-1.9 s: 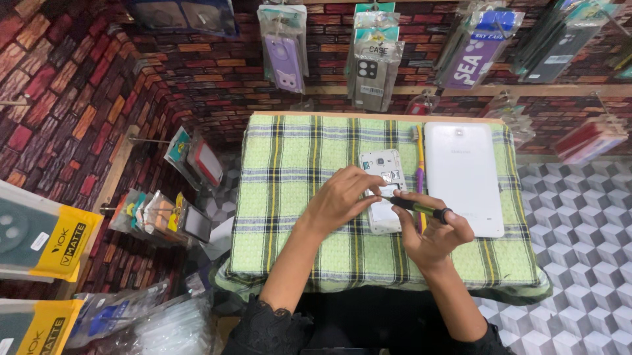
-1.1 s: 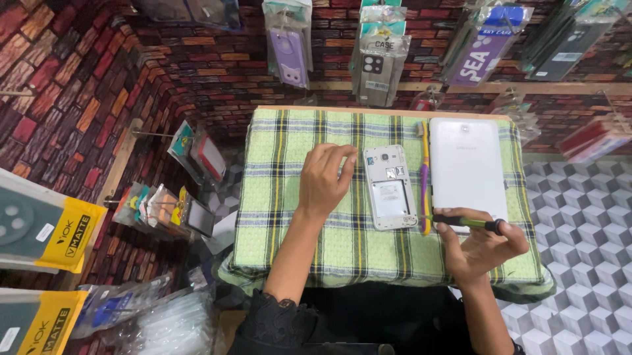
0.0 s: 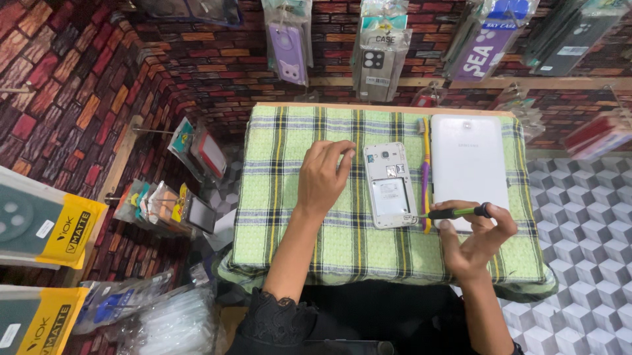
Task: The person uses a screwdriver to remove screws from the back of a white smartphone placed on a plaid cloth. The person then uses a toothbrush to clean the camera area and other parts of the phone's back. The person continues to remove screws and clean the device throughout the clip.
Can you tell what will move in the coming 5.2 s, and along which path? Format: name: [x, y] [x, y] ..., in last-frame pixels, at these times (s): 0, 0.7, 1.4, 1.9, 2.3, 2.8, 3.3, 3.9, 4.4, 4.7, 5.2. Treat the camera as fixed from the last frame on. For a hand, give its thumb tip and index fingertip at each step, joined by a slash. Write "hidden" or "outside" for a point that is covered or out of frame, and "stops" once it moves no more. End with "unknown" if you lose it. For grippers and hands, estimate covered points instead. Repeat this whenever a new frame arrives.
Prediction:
green and black screwdriver: [449, 213] [441, 204] [435, 204] [445, 203] [446, 169] [419, 120] [405, 134] [398, 143] stops
left hand: [352, 152]/[351, 147] [350, 149]/[350, 144] [347, 149]/[347, 144] [344, 148]/[346, 144] [341, 151]/[342, 146] [343, 156]/[344, 151] [350, 163]/[349, 158] [364, 159]/[367, 144] stops
right hand: [441, 217]/[483, 205] [436, 211]/[465, 192] [423, 209]/[458, 192] [426, 208]/[475, 188] [432, 179]/[473, 146] [410, 130]/[448, 94] [397, 147]/[427, 108] [392, 155]/[414, 125] [392, 157]/[414, 130] [399, 153]/[416, 129] [398, 155]/[416, 128]

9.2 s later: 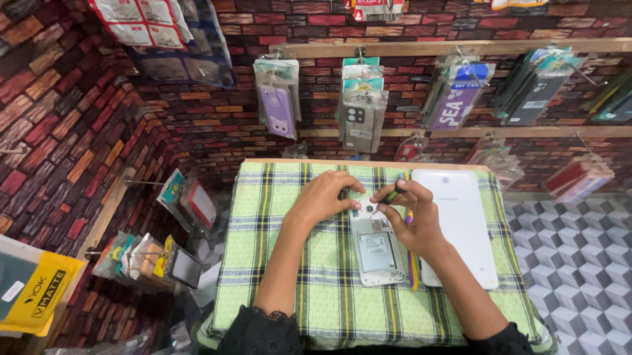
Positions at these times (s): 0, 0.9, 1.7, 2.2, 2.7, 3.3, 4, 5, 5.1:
green and black screwdriver: [386, 199] [393, 189] [396, 189] [400, 188] [413, 182] [377, 209] [372, 216] stops
left hand: [359, 209]/[360, 192] [448, 277]/[446, 273] [459, 272]/[443, 269] [418, 223]/[413, 227] [370, 193]/[368, 179] [330, 221]/[334, 197] [340, 207]/[339, 189] [353, 222]/[354, 202] [352, 223]/[354, 201]
right hand: [382, 206]/[399, 182] [384, 195]/[411, 165] [388, 195]/[416, 165] [393, 197]/[421, 165] [402, 186]/[445, 163] [370, 218]/[392, 187] [367, 227]/[382, 201] [371, 226]/[382, 205] [371, 224]/[383, 201]

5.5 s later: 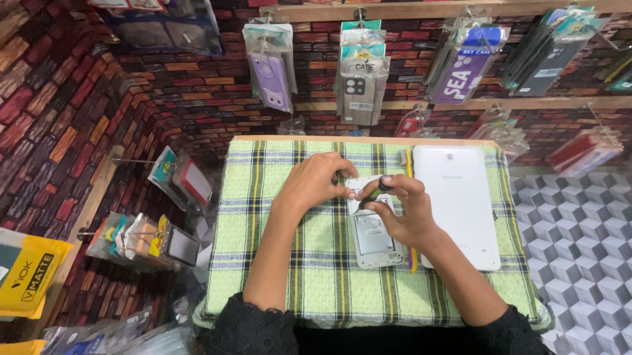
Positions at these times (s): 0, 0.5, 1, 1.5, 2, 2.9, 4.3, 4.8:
green and black screwdriver: [370, 197] [392, 186] [408, 162] [403, 164] stops
left hand: [351, 198]/[353, 177] [354, 208]/[361, 196] [325, 209]/[319, 197] [340, 199]/[332, 189] [358, 169]/[348, 161] [367, 191]/[360, 176] [360, 169]/[353, 171] [361, 163]/[354, 160]
right hand: [366, 204]/[384, 181] [386, 191]/[422, 170] [404, 162]/[435, 142] [397, 163]/[424, 143] [401, 165]/[421, 141] [394, 166]/[418, 143] stops

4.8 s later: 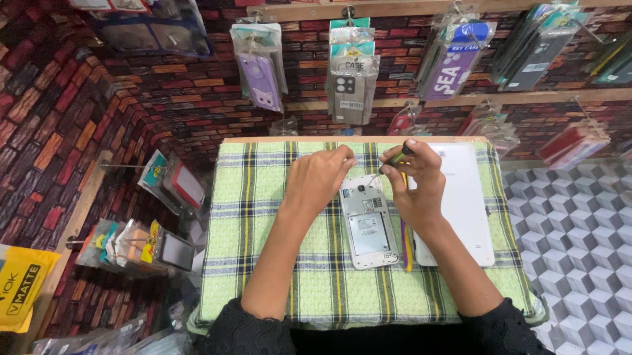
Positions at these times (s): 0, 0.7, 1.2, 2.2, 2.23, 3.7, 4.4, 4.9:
green and black screwdriver: [392, 162] [391, 161] [392, 162] [388, 166] [388, 166] [382, 168] [407, 162] [397, 161]
left hand: [354, 161]/[347, 159] [354, 163]/[346, 164] [355, 165]/[345, 164] [356, 166]/[346, 166] [356, 166]/[346, 166] [357, 171]/[347, 171] [357, 220]/[354, 178] [358, 217]/[354, 178]
right hand: [385, 165]/[408, 141] [382, 167]/[405, 141] [390, 164]/[409, 140] [385, 170]/[400, 150] [384, 170]/[399, 150] [377, 172]/[395, 151] [395, 165]/[435, 145] [387, 164]/[416, 145]

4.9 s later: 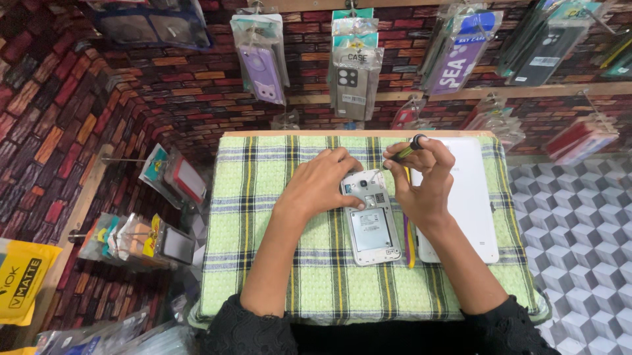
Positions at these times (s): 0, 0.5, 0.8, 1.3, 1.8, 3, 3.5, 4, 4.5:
green and black screwdriver: [400, 156] [398, 156] [397, 157] [396, 155] [394, 156] [378, 197] [363, 218] [364, 226] [365, 224]
left hand: [360, 212]/[356, 173] [360, 213]/[357, 174] [360, 214]/[356, 174] [360, 209]/[356, 174] [361, 208]/[357, 173] [355, 210]/[357, 161] [357, 202]/[360, 154] stops
right hand: [390, 158]/[420, 139] [390, 159]/[417, 141] [389, 160]/[416, 141] [397, 160]/[415, 135] [395, 160]/[413, 137] [372, 208]/[396, 175] [359, 233]/[368, 202] [364, 239]/[370, 214] [374, 231]/[373, 214]

